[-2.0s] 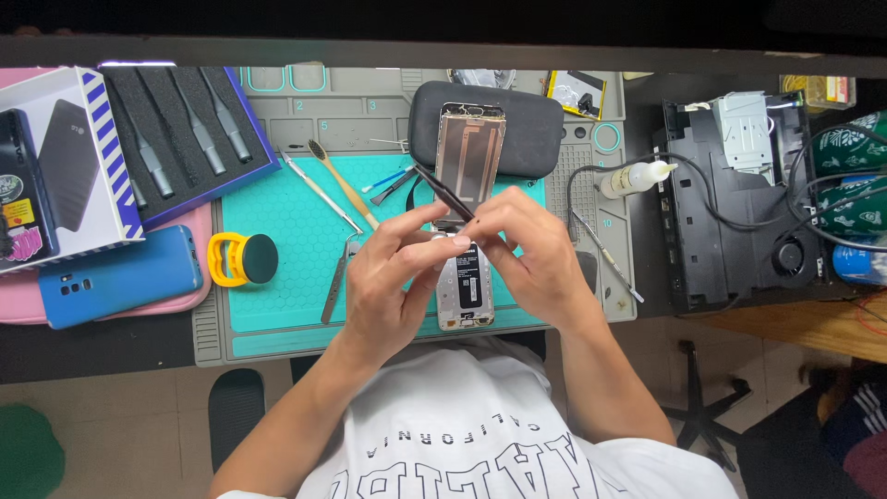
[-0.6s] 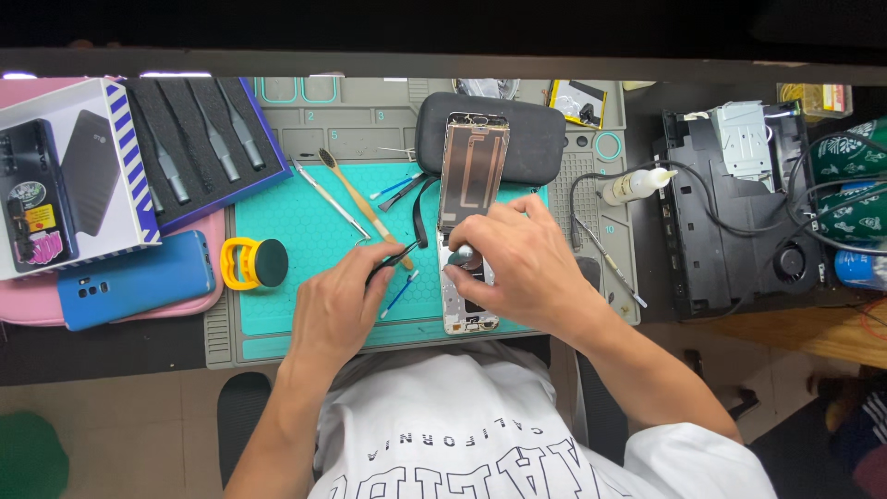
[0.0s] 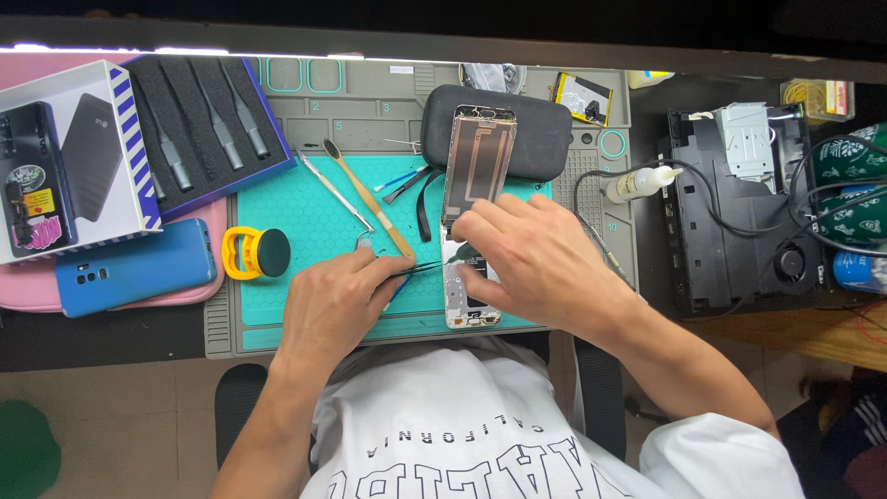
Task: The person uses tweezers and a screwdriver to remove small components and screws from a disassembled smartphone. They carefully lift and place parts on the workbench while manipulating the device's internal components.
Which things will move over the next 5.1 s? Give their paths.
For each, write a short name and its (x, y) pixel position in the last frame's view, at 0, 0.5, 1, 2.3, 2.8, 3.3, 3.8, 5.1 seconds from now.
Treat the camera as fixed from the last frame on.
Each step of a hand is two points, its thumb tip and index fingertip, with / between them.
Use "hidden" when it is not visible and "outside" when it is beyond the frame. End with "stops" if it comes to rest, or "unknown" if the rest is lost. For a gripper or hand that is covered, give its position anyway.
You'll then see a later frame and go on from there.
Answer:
grey precision screwdriver: (467, 254) (460, 257) (458, 255) (480, 246) (500, 245) stops
right hand: (458, 265)/(471, 245) (467, 256)/(465, 252) (463, 257)/(457, 248) (486, 236)/(482, 240) (512, 233)/(506, 235) stops

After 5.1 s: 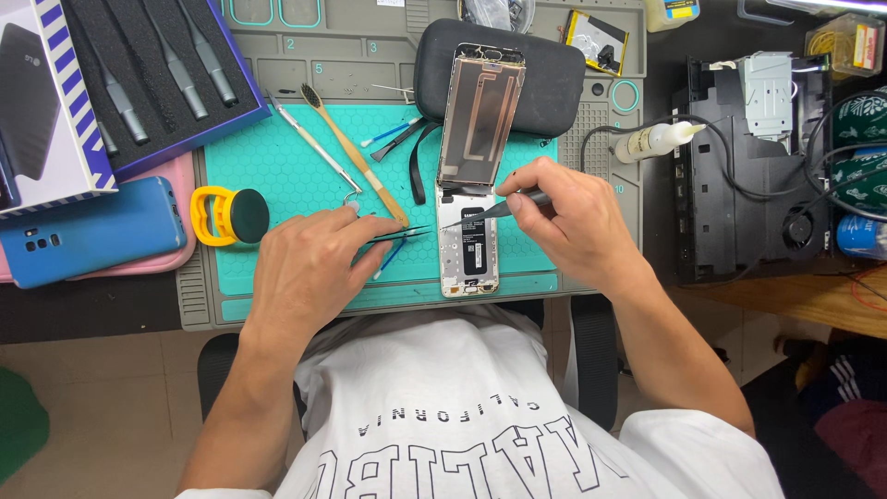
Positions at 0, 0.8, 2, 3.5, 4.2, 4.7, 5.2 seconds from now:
black tweezers: (395, 234) (410, 210) (418, 237) (414, 241) (383, 211) (327, 109) (332, 108)
grey precision screwdriver: (499, 209) (499, 221) (446, 228) (451, 231) (463, 222) (495, 210) (491, 204)
left hand: (385, 238)/(391, 232) (405, 219)/(405, 209) (420, 238)/(423, 222) (414, 244)/(414, 227) (393, 218)/(383, 201) (322, 126)/(312, 113) (325, 129)/(319, 116)
right hand: (514, 192)/(506, 193) (520, 233)/(493, 214) (458, 239)/(441, 228) (463, 240)/(447, 228) (476, 233)/(460, 220) (505, 219)/(489, 208) (500, 213)/(488, 203)

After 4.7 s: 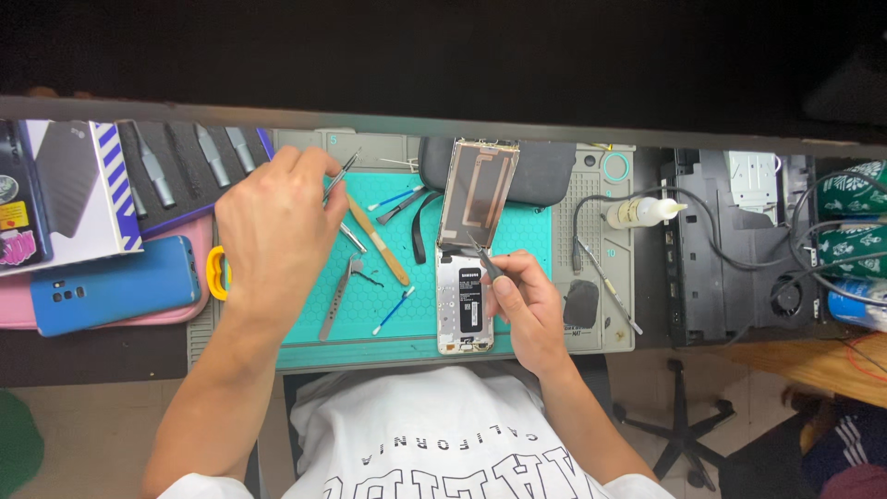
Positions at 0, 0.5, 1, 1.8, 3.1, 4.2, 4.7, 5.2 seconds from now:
grey precision screwdriver: (492, 269) (489, 262) (485, 265) (483, 269) (470, 268) (406, 203) (404, 207) (413, 204)
left hand: (333, 190)/(324, 181) (335, 192)/(331, 181) (334, 189)/(328, 177) (338, 194)/(333, 174) (326, 178)/(326, 172) (321, 181)/(315, 157) stops
right hand: (501, 279)/(487, 266) (497, 271)/(486, 260) (493, 274)/(481, 261) (492, 276)/(480, 263) (479, 279)/(472, 259) (404, 209)/(397, 198) (399, 211)/(393, 201) (407, 207)/(404, 198)

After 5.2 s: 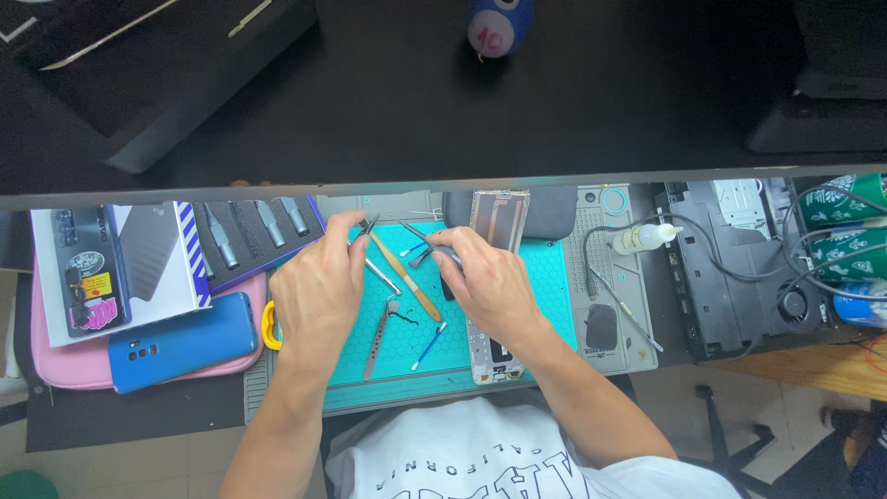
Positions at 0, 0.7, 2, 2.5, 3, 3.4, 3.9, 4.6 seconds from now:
black tweezers: (364, 230) (367, 232) (372, 228) (377, 230) (377, 231) (377, 231) (377, 232) (414, 285)
grey precision screwdriver: (441, 249) (447, 247) (451, 248) (451, 246) (451, 246) (453, 247) (456, 245) (497, 270)
left hand: (360, 242)/(354, 221) (364, 240)/(369, 228) (370, 238)/(375, 228) (375, 241)/(377, 225) (376, 241)/(377, 227) (375, 240)/(378, 228) (374, 243)/(376, 231) (408, 291)/(417, 281)
right hand: (436, 253)/(432, 246) (443, 254)/(439, 245) (446, 251)/(441, 243) (449, 248)/(444, 239) (449, 250)/(443, 241) (450, 250)/(445, 241) (456, 248)/(448, 238) (497, 278)/(495, 272)

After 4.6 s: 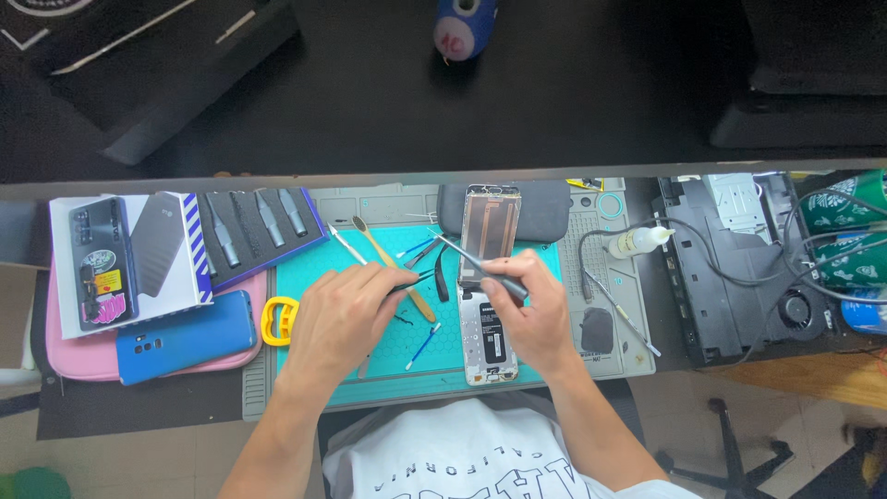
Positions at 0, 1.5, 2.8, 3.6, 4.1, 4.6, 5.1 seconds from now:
black tweezers: (407, 284) (458, 206) (430, 209) (469, 288) (445, 315) stops
grey precision screwdriver: (488, 270) (561, 303) (564, 302) (519, 283) (499, 299) stops
left hand: (402, 290)/(410, 281) (476, 216)/(472, 192) (449, 213)/(440, 190) (494, 284)/(493, 283) (469, 306)/(467, 305) stops
right hand: (488, 278)/(486, 272) (552, 299)/(552, 299) (557, 304)/(550, 290) (557, 272)/(534, 271) (527, 300)/(535, 301) (531, 286)/(528, 308) (538, 286)/(529, 317)

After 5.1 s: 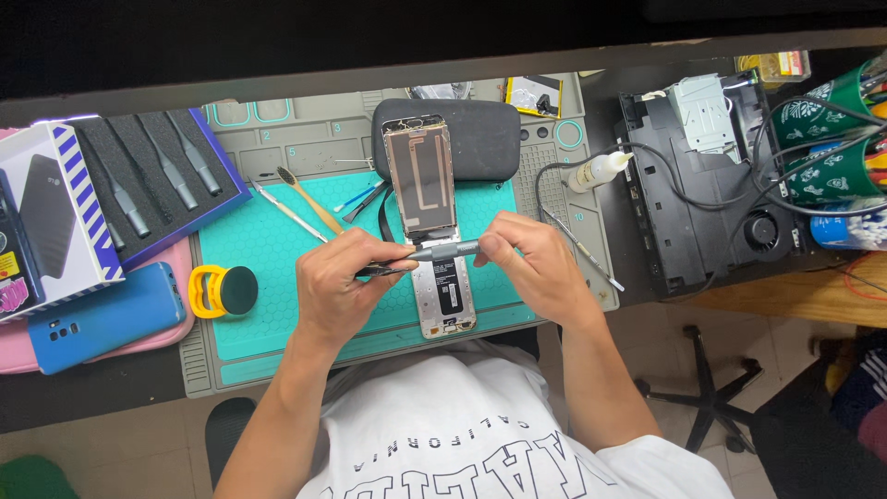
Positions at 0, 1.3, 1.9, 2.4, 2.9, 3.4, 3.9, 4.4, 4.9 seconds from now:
black tweezers: (380, 269) (391, 257) (386, 260) (387, 262) (383, 255) (401, 254) (402, 253) (410, 264) (412, 262)
grey precision screwdriver: (446, 251) (476, 230) (470, 239) (473, 244) (499, 216) (491, 221) (490, 220) (454, 222) (447, 227)
right hand: (483, 229)/(479, 263) (495, 232)/(498, 225) (497, 230)/(490, 234) (480, 244)/(484, 233) (506, 212)/(513, 204) (501, 219)/(505, 216) (499, 217)/(499, 218) (457, 207)/(477, 223) (472, 247)/(453, 223)

